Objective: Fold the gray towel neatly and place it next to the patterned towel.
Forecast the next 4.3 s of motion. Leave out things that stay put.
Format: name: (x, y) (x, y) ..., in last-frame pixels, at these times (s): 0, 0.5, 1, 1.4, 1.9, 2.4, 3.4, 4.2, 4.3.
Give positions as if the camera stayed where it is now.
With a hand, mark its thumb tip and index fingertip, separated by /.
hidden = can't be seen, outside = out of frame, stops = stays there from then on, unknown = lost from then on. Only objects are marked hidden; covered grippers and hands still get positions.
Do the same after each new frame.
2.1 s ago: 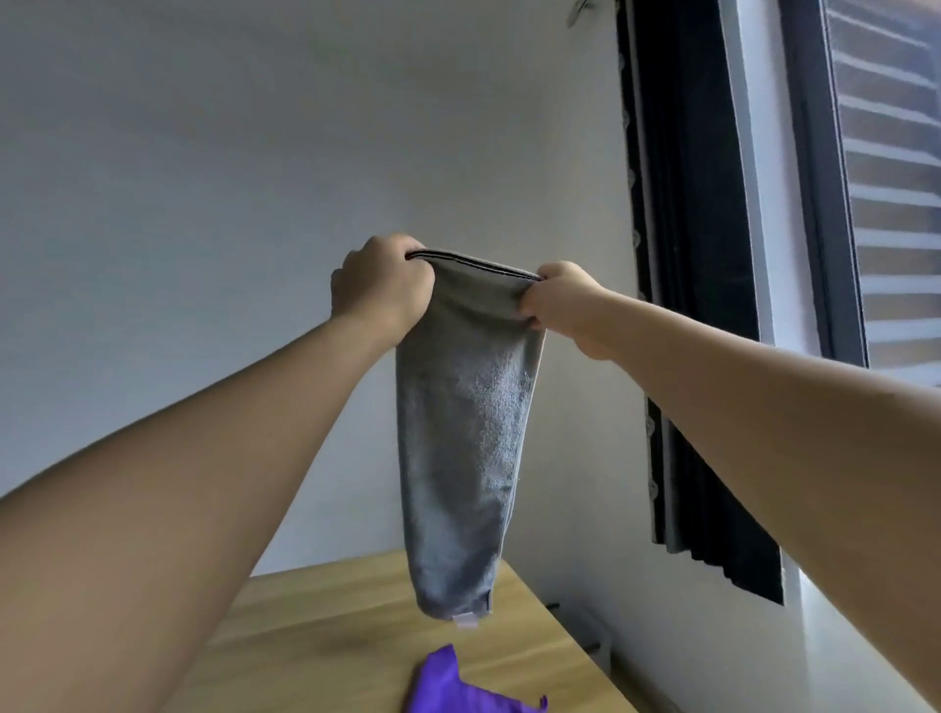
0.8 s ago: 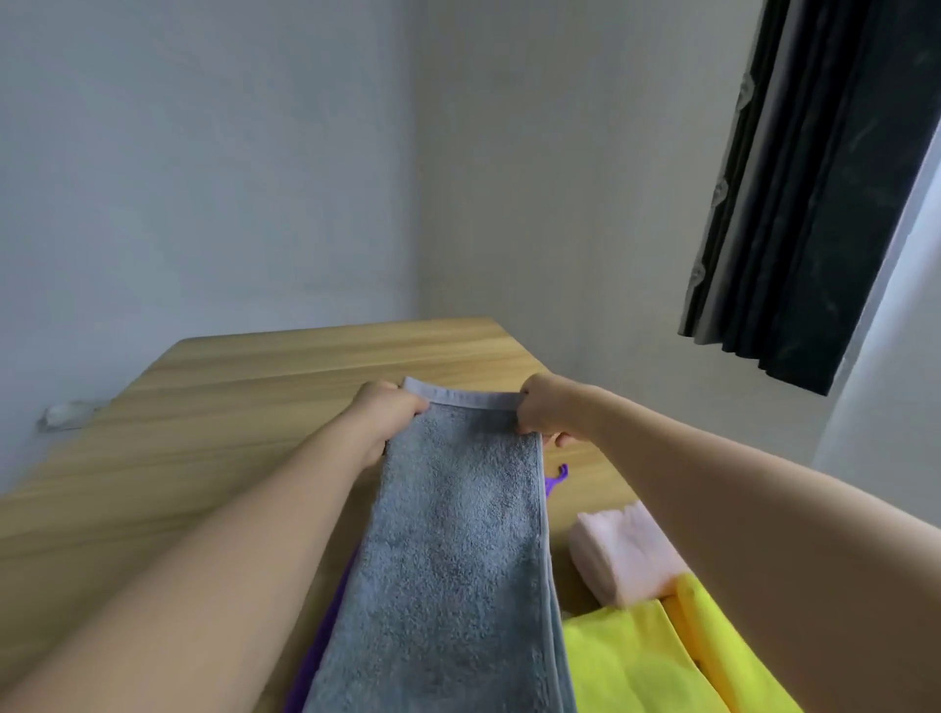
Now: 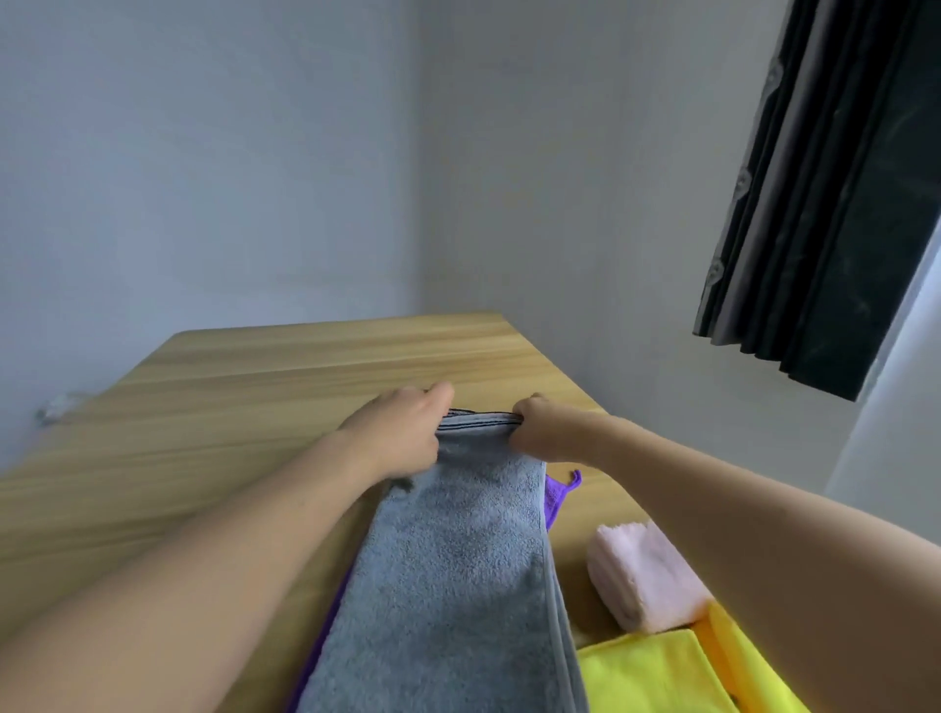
gray towel: (453, 581) (454, 515) (461, 377) (468, 515) (432, 651) (439, 625) (398, 652) (369, 595) (382, 637)
left hand: (417, 427)/(434, 411) (373, 251)/(371, 259) (247, 54)/(255, 22) (254, 578)/(281, 592) (329, 637)/(309, 634) (315, 571)/(302, 563) outside/(306, 689) (251, 590)/(247, 571) (232, 662)/(236, 651)
right hand: (524, 435)/(525, 438) (578, 324)/(551, 299) (579, 47)/(544, 28) (623, 582)/(631, 557) (496, 585)/(491, 546) (447, 546)/(433, 524) (416, 704)/(441, 643) (351, 565)/(377, 531) (346, 620)/(372, 586)

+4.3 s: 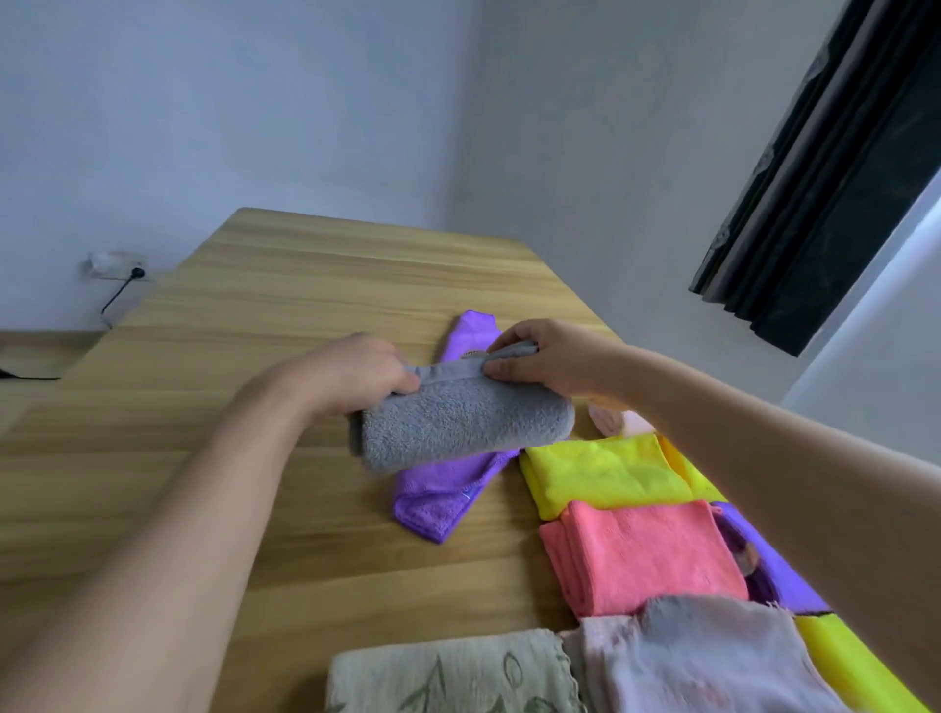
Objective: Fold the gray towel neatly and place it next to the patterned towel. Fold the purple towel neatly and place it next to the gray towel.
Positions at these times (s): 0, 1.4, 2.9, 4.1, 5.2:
purple towel: (444, 482) (461, 381) (492, 269) hidden hidden
left hand: (415, 380)/(405, 384) (401, 399)/(400, 397) (428, 77)/(454, 119) unknown
right hand: (480, 367)/(486, 362) (540, 384)/(522, 369) (618, 196)/(607, 204) outside unknown

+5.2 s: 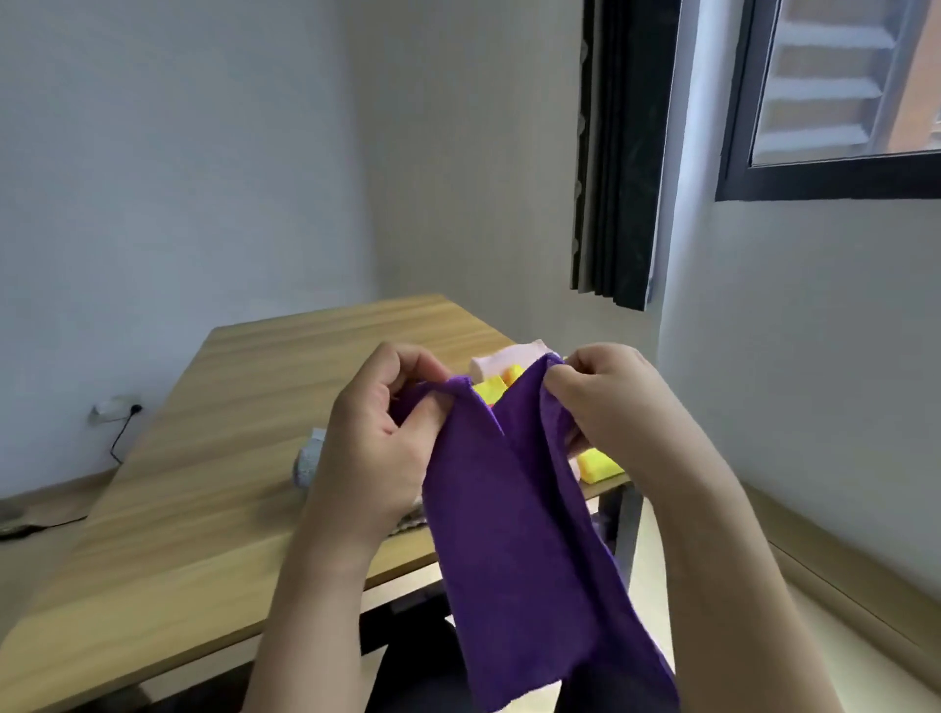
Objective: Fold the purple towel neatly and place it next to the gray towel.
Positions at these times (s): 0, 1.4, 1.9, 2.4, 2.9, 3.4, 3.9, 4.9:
purple towel: (522, 537) (484, 515) (552, 474) (473, 395) (477, 356) (440, 344) (448, 356) (351, 294)
left hand: (453, 383)/(456, 384) (492, 412)/(458, 385) (508, 450)/(502, 447) (427, 257)/(418, 274) (397, 239)/(403, 251) (378, 225)/(368, 242) (371, 228)/(350, 238) (289, 250)/(291, 250)
right hand: (563, 381)/(567, 407) (500, 410)/(499, 407) (558, 347)/(555, 349) (539, 296)/(533, 286) (548, 232)/(524, 235) (527, 227)/(509, 210) (471, 222)/(497, 232) (396, 229)/(390, 226)

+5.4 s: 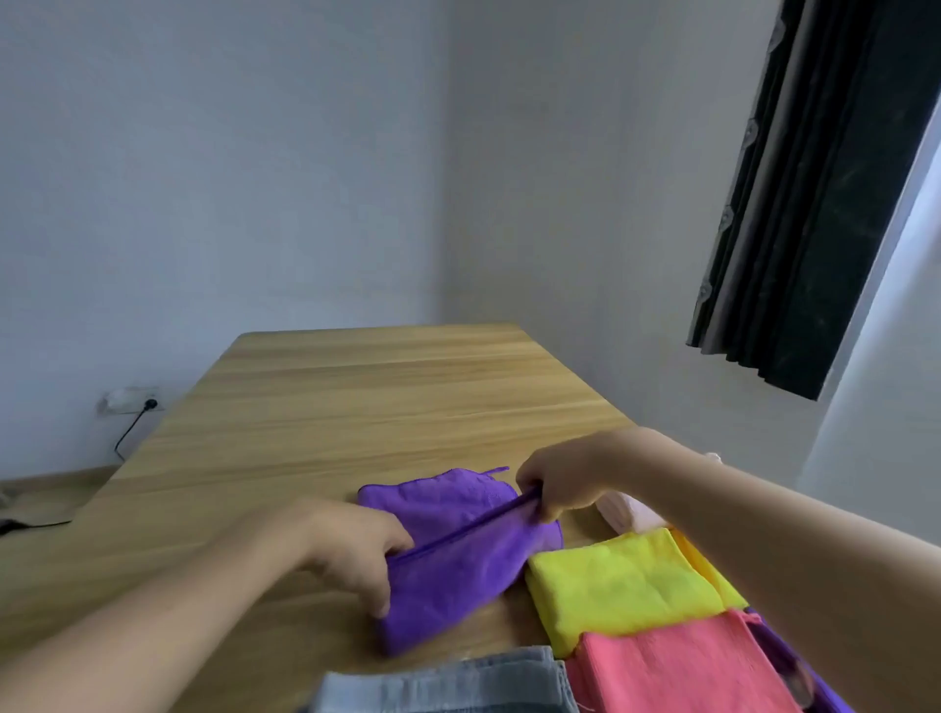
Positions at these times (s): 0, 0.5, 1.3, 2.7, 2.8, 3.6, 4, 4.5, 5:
purple towel: (453, 551) (441, 508) (441, 516) (446, 492) (442, 493) (453, 414) (476, 519) (451, 525) (457, 520)
left hand: (384, 609)/(391, 588) (370, 490)/(361, 494) (404, 460)/(390, 465) (408, 443)/(422, 441) (410, 439)/(424, 438) (402, 395)/(383, 396) (458, 508)/(454, 508) (391, 498)/(393, 503) (397, 513)/(403, 484)
right hand: (544, 514)/(541, 507) (487, 461)/(488, 454) (487, 488)/(484, 476) (512, 480)/(505, 465) (507, 491)/(506, 480) (513, 375)/(499, 352) (537, 479)/(536, 486) (442, 477)/(461, 453) (447, 476)/(459, 445)

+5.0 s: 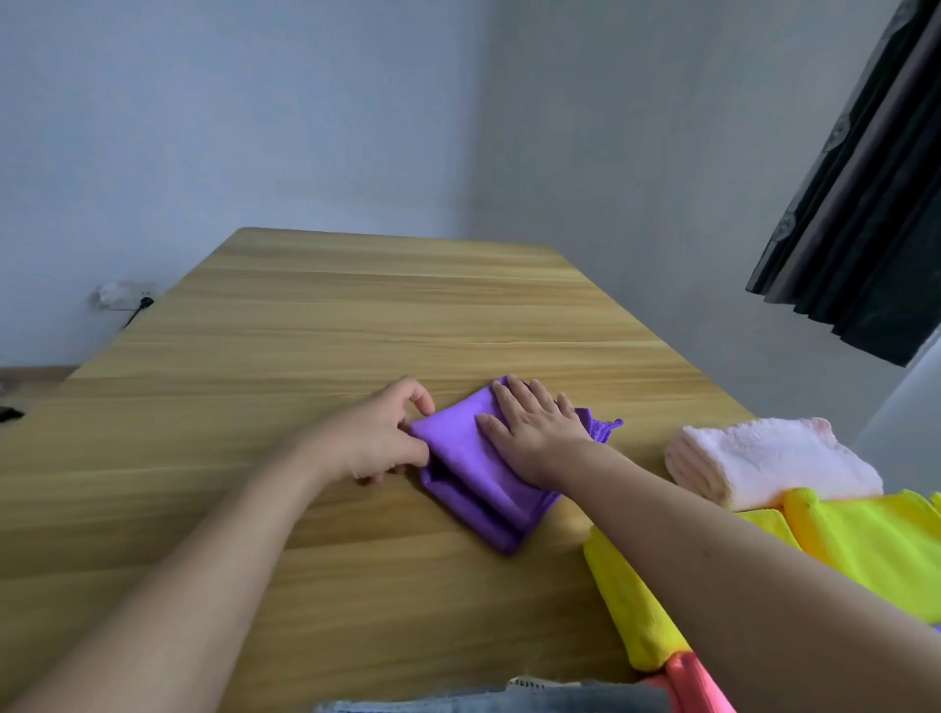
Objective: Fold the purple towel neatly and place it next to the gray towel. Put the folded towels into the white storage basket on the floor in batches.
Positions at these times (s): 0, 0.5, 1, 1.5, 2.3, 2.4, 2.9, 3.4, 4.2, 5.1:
purple towel: (493, 468) (485, 459) (496, 443) (481, 477) (499, 464) (499, 463) (489, 499) (477, 559) (664, 575) (664, 575)
yellow towel: (632, 603) (632, 603) (632, 603) (632, 603) (632, 603) (632, 603) (632, 603) (632, 603) (632, 603) (678, 581)
light pink towel: (770, 462) (770, 462) (770, 462) (770, 462) (770, 462) (770, 462) (770, 462) (770, 462) (770, 462) (745, 472)
left hand: (424, 456)/(431, 420) (375, 436)/(407, 421) (416, 449)/(426, 455) (423, 512)/(427, 497) (436, 413)/(434, 419) (437, 419)/(437, 425) (427, 446)/(414, 444) (410, 512)/(395, 493) (694, 495)/(670, 460) (689, 565)/(650, 529)
right hand: (482, 414)/(496, 378) (482, 415)/(493, 381) (447, 485)/(490, 458) (516, 494)/(528, 475) (522, 450)/(534, 433) (544, 436)/(543, 433) (542, 454)/(539, 450) (536, 510)/(533, 469) (917, 486)/(860, 435) (738, 478)/(726, 445)

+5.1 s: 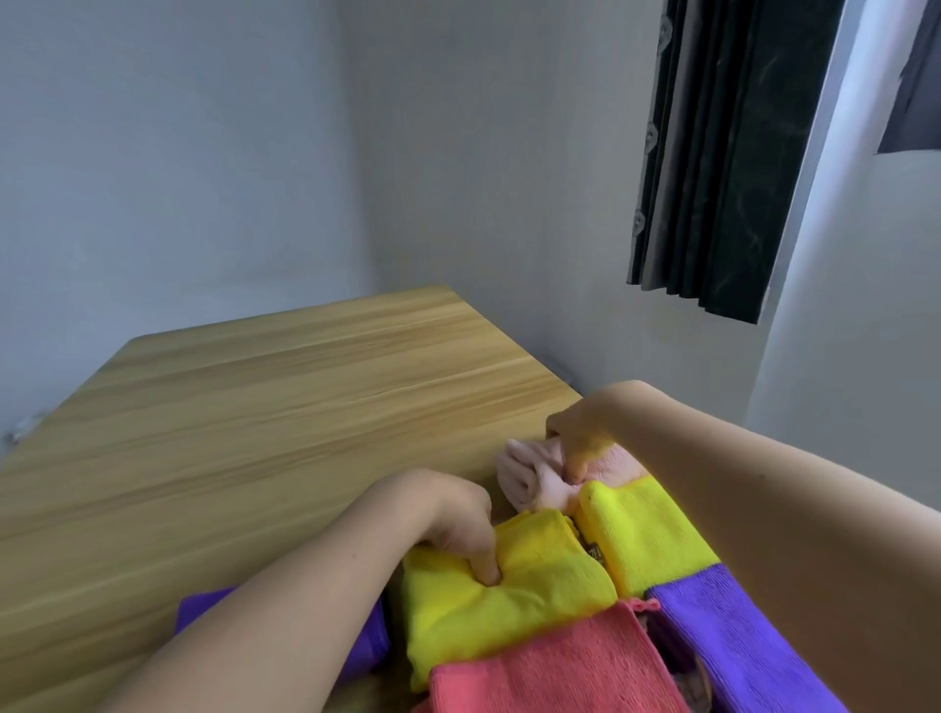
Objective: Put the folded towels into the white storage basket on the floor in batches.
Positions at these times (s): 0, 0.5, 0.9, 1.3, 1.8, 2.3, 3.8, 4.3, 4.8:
yellow towel: (503, 591) (511, 591) (505, 445) (749, 474) (809, 366) outside (660, 247) (546, 249) (528, 273)
light pink towel: (559, 470) (548, 446) (799, 294) outside outside outside (713, 242) (598, 245) (567, 267)
left hand: (499, 575)/(477, 548) (510, 567)/(484, 555) (486, 395)/(469, 354) (752, 358)/(657, 358) (783, 310)/(764, 321) outside (640, 225)/(638, 239) (531, 235)/(536, 240) (526, 260)/(526, 270)
right hand: (567, 474)/(565, 445) (560, 468)/(557, 434) (782, 255)/(854, 257) outside outside outside (717, 213)/(710, 223) (599, 220)/(597, 236) (571, 253)/(569, 259)

